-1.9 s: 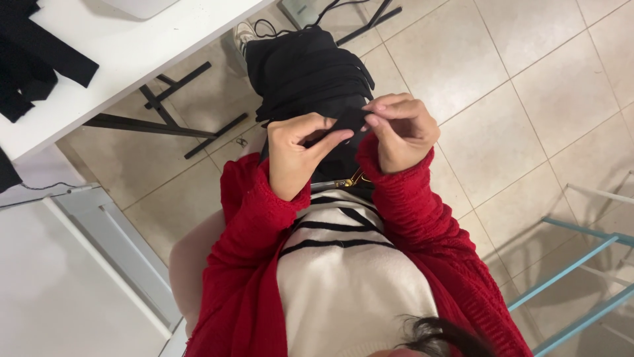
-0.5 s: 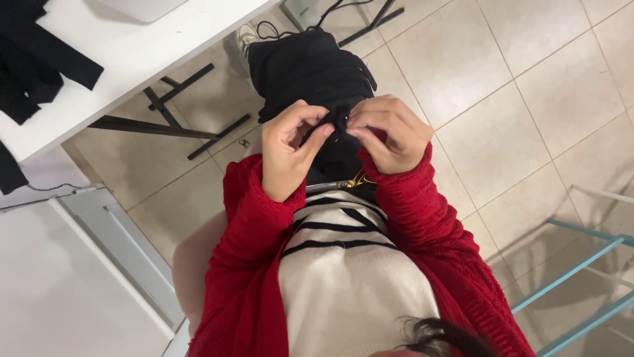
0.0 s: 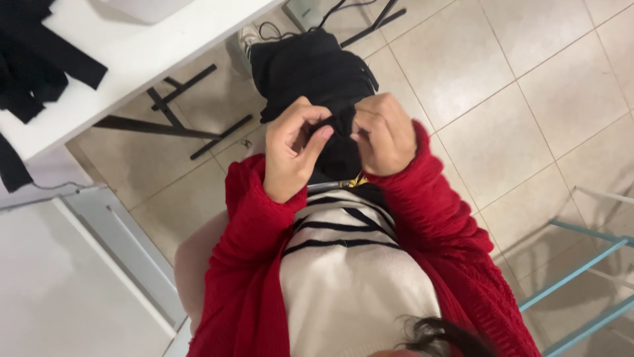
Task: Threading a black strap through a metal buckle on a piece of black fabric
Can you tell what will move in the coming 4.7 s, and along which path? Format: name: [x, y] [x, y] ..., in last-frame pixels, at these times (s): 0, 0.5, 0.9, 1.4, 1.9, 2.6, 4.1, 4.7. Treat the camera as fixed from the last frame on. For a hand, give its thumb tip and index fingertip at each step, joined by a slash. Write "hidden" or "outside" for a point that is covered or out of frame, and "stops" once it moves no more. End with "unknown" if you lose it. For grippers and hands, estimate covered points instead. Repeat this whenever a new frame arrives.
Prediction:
black fabric strap: [341, 123] [347, 120] [351, 136] [346, 147] [351, 138] [357, 142] [333, 136] [335, 151]
left hand: [333, 126]/[334, 119] [335, 128]/[338, 122] [338, 134]/[343, 129] [339, 132]/[346, 137] [335, 121]/[345, 128] [344, 135]/[350, 139] [336, 149]/[334, 149] [338, 144]/[336, 148]
right hand: [350, 130]/[352, 123] [357, 138]/[369, 133] [359, 142]/[366, 140] [356, 154]/[355, 149] [365, 138]/[366, 136] [360, 143]/[360, 140] [332, 152]/[330, 142] [337, 158]/[337, 145]

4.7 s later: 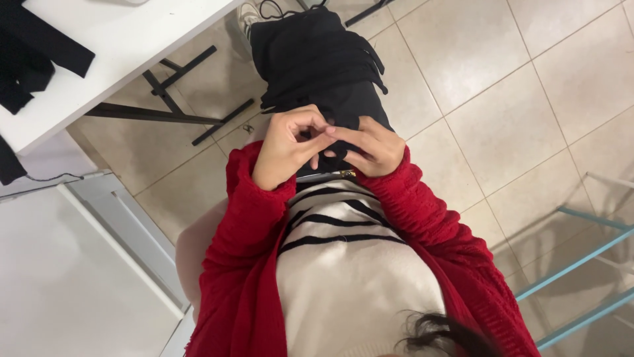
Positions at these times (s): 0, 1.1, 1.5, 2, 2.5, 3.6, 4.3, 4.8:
black fabric strap: [335, 141] [348, 133] [348, 147] [347, 139] [338, 139] [340, 296] [344, 199] [332, 134]
left hand: [338, 133]/[335, 138] [341, 126]/[345, 124] [337, 138]/[342, 139] [336, 134]/[341, 137] [331, 135]/[340, 139] [363, 318]/[347, 324] [329, 197]/[332, 192] [326, 121]/[323, 126]
right hand: [338, 148]/[338, 134] [345, 126]/[364, 116] [366, 126]/[360, 138] [353, 134]/[363, 131] [386, 120]/[378, 126] [389, 338]/[391, 342] [373, 219]/[374, 197] [343, 123]/[351, 119]

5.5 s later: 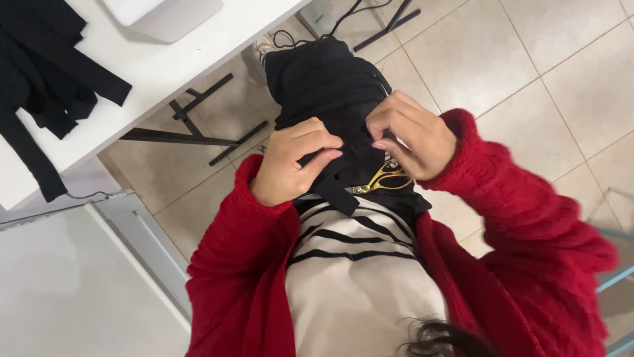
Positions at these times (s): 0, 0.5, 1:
black fabric strap: [347, 161] [354, 153] [359, 152]
left hand: [342, 148]/[347, 150] [350, 142]/[357, 145] [353, 138]/[357, 141]
right hand: [375, 145]/[374, 141] [363, 152]/[359, 136] [369, 143]/[369, 134]

